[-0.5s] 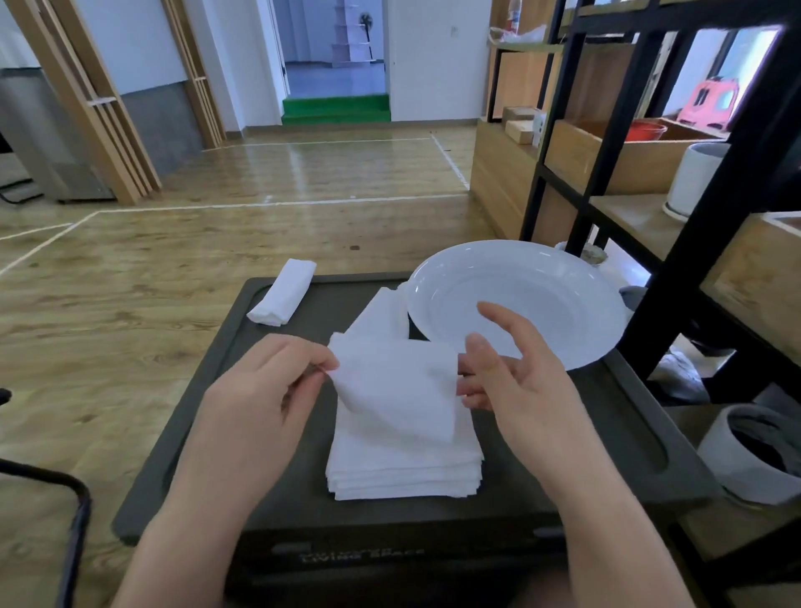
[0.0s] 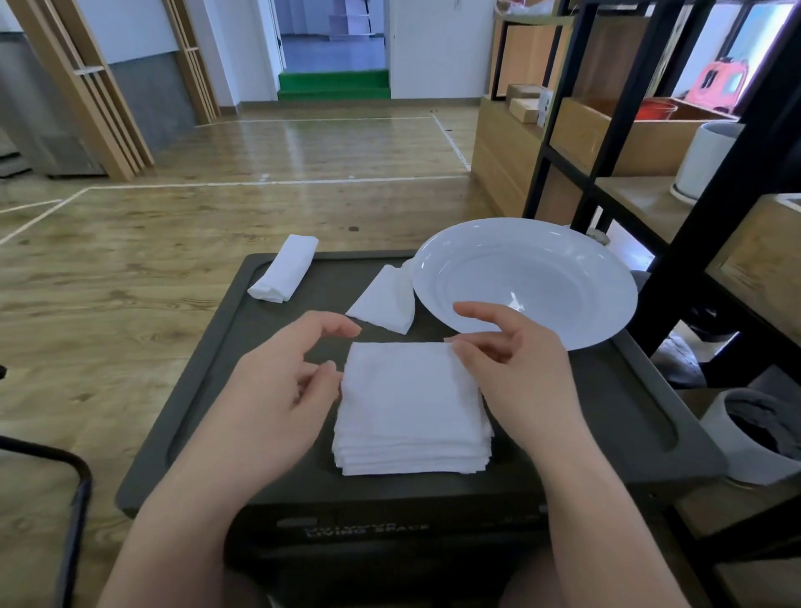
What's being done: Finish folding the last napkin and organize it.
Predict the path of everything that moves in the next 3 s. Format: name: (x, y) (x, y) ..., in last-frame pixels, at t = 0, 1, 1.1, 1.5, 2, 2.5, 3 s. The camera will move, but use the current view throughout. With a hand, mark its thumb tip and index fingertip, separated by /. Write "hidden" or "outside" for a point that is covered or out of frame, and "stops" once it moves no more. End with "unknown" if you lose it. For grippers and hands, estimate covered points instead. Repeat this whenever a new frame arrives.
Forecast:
white loosely folded napkin: (387, 300) (387, 300) (387, 300) (382, 296) (405, 360) (413, 401) (408, 398)
left hand: (334, 360)/(361, 336) (383, 329)/(369, 324) (384, 305)/(358, 302) (360, 305)/(360, 309) (341, 373)/(340, 369) (387, 403)/(382, 358) (298, 295)/(275, 270)
right hand: (459, 340)/(451, 304) (444, 393)/(433, 371) (443, 395)/(433, 371) (441, 363)/(428, 346) (486, 304)/(473, 282) (446, 411)/(433, 368) (437, 415)/(428, 361)

